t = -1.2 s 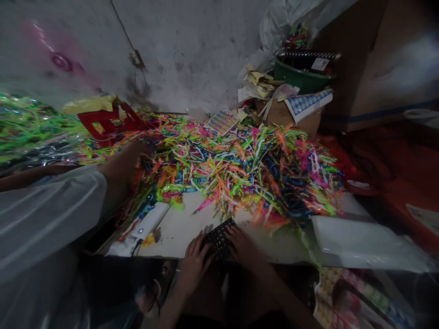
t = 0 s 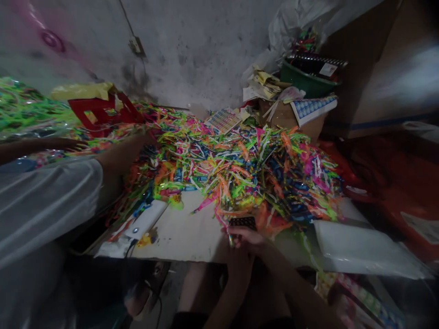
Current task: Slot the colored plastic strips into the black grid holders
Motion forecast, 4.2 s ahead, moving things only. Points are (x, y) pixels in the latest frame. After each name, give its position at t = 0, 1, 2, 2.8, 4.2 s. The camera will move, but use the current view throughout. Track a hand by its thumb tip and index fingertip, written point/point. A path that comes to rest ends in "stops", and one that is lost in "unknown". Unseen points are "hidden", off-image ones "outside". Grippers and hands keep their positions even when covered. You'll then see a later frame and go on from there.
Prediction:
pink plastic strip: hidden (235, 213) (234, 203) stops
orange plastic strip: hidden hidden (245, 201) (237, 204) (237, 204)
left hand: (248, 249)/(244, 238) (252, 257)/(248, 246) (253, 245)/(249, 234) (250, 249)/(249, 235) unknown

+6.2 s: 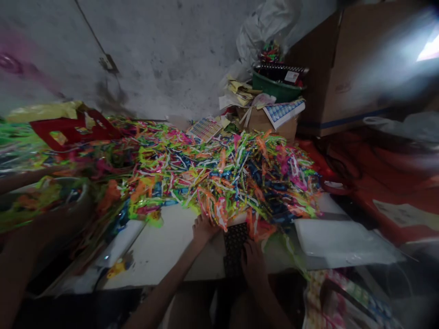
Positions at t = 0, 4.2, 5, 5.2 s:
orange plastic strip: hidden (189, 230) (202, 249) (230, 212)
left hand: (216, 225)/(205, 215) (151, 302)/(156, 292) unknown
right hand: (245, 250)/(242, 244) (183, 249)/(183, 256) (202, 267)/(208, 267) (218, 226)/(224, 226)

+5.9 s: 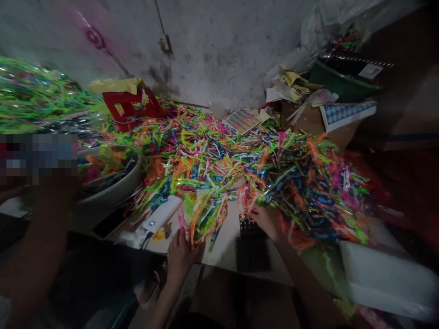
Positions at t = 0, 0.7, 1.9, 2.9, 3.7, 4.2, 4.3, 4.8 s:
orange plastic strip: hidden hidden (265, 210) (253, 203) (253, 203) (251, 201) stops
left hand: (197, 242)/(183, 230) (211, 228)/(204, 217) (245, 217)/(240, 214) (243, 217)/(244, 214) (244, 214)/(243, 215) (243, 213)/(243, 214) (242, 215)/(241, 211) (217, 244)/(215, 240)

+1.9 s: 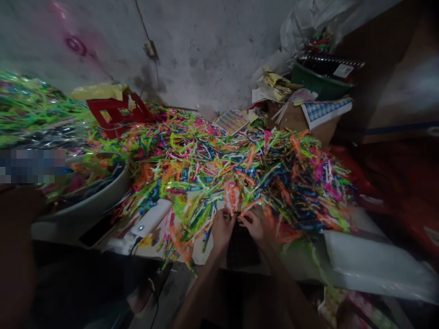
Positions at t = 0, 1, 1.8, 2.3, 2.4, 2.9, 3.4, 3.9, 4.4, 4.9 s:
orange plastic strip: (251, 207) (240, 201) (240, 201) (239, 199) (240, 199) (239, 198) (239, 198) (239, 198) hidden hidden
blue and white plastic strip: (207, 235) (207, 235) hidden hidden hidden hidden (215, 219) (249, 212) (232, 204) (232, 208)
left hand: (234, 215)/(229, 212) (232, 215)/(233, 212) (234, 212)/(233, 213) (233, 212)/(233, 212) (232, 214)/(230, 210) (207, 243)/(205, 240) (218, 247)/(214, 240) (211, 257)/(208, 244) unknown
right hand: (240, 216)/(243, 218) (238, 215)/(238, 216) (238, 218)/(235, 220) (239, 220)/(235, 218) (238, 219)/(236, 218) (236, 222)/(234, 219) (214, 241)/(215, 242) (238, 219)/(238, 219) (234, 221)/(233, 219) (234, 225)/(236, 224)

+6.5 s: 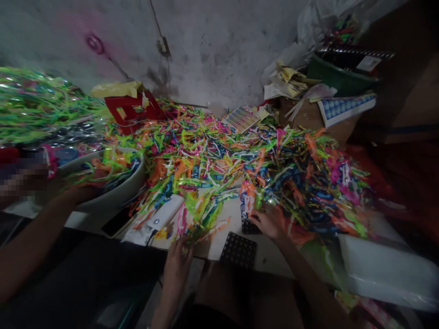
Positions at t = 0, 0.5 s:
left hand: (192, 245)/(192, 238) (196, 251)/(196, 248)
right hand: (251, 217)/(250, 218) (250, 223)/(252, 228)

